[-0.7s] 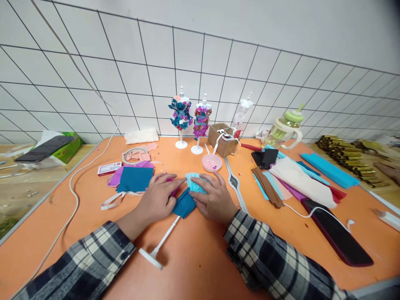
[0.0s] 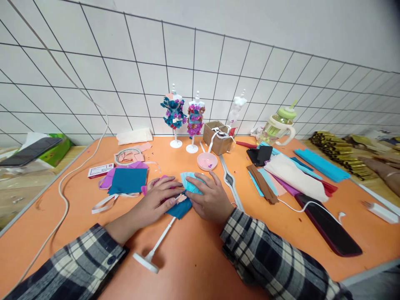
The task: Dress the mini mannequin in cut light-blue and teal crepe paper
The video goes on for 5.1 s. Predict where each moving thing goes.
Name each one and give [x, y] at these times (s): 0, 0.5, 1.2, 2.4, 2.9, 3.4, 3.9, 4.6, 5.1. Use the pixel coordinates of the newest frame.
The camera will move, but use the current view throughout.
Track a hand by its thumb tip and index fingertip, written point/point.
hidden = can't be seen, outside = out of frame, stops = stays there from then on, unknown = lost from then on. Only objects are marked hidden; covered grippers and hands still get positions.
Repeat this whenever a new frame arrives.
mini mannequin in light-blue and teal paper: [179, 208] [179, 207] [185, 205] [186, 210] [185, 210] [185, 210] [183, 207] [163, 183] [169, 193]
small pale pink bow: [181, 198] [185, 209] [185, 209] [185, 209] [184, 204] [190, 202] hidden hidden hidden
left hand: [177, 198]/[186, 192] [178, 209]/[186, 194] [180, 205]/[189, 196] [182, 210]/[189, 195] [176, 205]/[181, 197] [176, 206]/[182, 204] [176, 230]/[160, 234] [156, 211]/[163, 222] [168, 220]/[172, 229]
right hand: [191, 199]/[186, 195] [192, 207]/[186, 194] [198, 206]/[191, 192] [200, 199]/[196, 201] [186, 216]/[186, 196] [191, 205]/[190, 203] [215, 181]/[211, 183] [207, 184]/[203, 182] [187, 195]/[172, 176]

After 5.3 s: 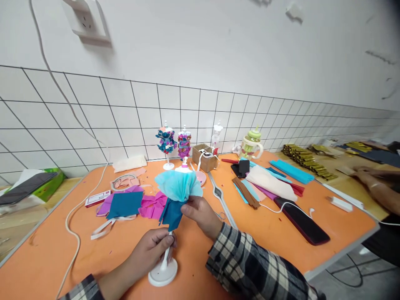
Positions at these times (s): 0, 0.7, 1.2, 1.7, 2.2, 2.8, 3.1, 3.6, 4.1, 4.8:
mini mannequin in light-blue and teal paper: [173, 213] [175, 216] [168, 206] [167, 206] [173, 220] [167, 220] [172, 221] [169, 214] [171, 220] [162, 216]
left hand: [173, 237]/[171, 251] [178, 242]/[176, 253] [166, 208]/[176, 193] [173, 189]/[172, 193] [192, 203]/[183, 205] [185, 198]/[184, 203] [187, 201]/[185, 206] [168, 187]/[180, 187] [163, 191]/[182, 187] [153, 183]/[171, 178]
right hand: [181, 207]/[171, 200] [185, 219]/[176, 201] [170, 213]/[169, 184] [179, 210]/[181, 163] [189, 188]/[199, 183] [200, 176]/[198, 168] [189, 194]/[192, 186] [209, 175]/[207, 164] [180, 194]/[177, 196] [197, 184]/[189, 182]

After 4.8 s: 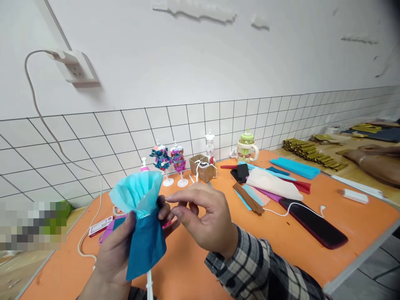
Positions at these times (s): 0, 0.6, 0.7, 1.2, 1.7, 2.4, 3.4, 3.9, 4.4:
mini mannequin in light-blue and teal paper: [146, 243] [155, 236] [139, 235] [117, 222] [144, 214] [133, 222] [140, 215] [186, 194] [190, 193]
left hand: [135, 210]/[156, 201] [139, 210]/[161, 200] [120, 210]/[149, 196] [67, 209]/[120, 185] [133, 205]/[144, 188] [130, 216]/[125, 186] unknown
right hand: [174, 207]/[167, 206] [163, 212]/[182, 204] [162, 214]/[179, 212] [138, 279]/[125, 286] [159, 239]/[166, 238] [155, 245]/[165, 239] [146, 256]/[162, 243] [186, 211]/[189, 206] [188, 212]/[192, 205]

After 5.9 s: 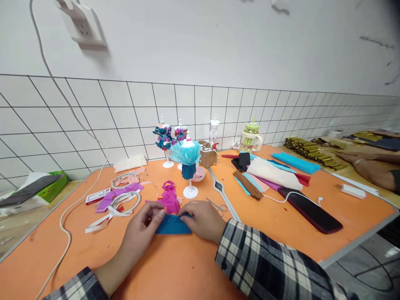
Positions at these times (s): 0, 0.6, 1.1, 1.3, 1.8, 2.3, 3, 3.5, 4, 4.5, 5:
teal crepe paper sheet: [173, 224] [167, 219] [172, 236] [161, 228] [169, 222] [170, 218] [170, 224] [178, 238] [180, 218] [176, 219] [178, 210]
left hand: [163, 210]/[161, 214] [168, 209]/[170, 212] [180, 230]/[176, 227] [169, 218]/[159, 221] [163, 214]/[160, 210] [172, 221]/[171, 214] [170, 219]/[173, 210] [167, 241]/[177, 245] [175, 229]/[176, 208] [171, 214]/[172, 211] [160, 207]/[167, 205]
right hand: [182, 218]/[177, 217] [178, 220]/[176, 221] [187, 207]/[182, 204] [202, 201]/[196, 205] [181, 225]/[177, 221] [172, 230]/[176, 204] [177, 228]/[177, 234] [182, 205]/[175, 241] [180, 221]/[181, 221] [183, 214]/[182, 218] [197, 192]/[196, 196]

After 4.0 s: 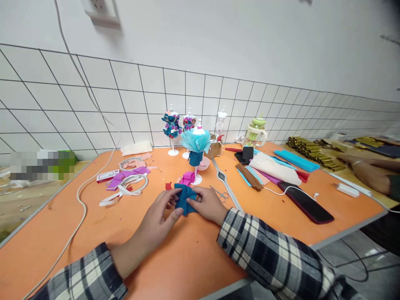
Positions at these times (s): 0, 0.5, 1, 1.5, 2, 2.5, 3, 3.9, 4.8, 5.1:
teal crepe paper sheet: [186, 199] [181, 200] [184, 193] [181, 198] [176, 203] [167, 201] [137, 197] [158, 205] [154, 201] [154, 202]
small metal scissors: [221, 194] [221, 194] [220, 194] [220, 193] [219, 192] [217, 192] [208, 189] [179, 224] stops
left hand: [183, 207]/[183, 190] [179, 194]/[178, 193] [169, 187]/[173, 187] [168, 204]/[171, 197] [161, 205]/[166, 201] [154, 200]/[162, 197] [134, 193]/[134, 183] [169, 214]/[157, 220] [168, 210]/[164, 211] [168, 210]/[163, 212]
right hand: [186, 202]/[186, 202] [189, 196]/[187, 200] [203, 177]/[201, 182] [205, 178]/[203, 179] [227, 197]/[222, 192] [228, 193]/[224, 194] [207, 197]/[206, 196] [174, 238]/[174, 238] [173, 246]/[176, 237] [172, 243]/[176, 234]

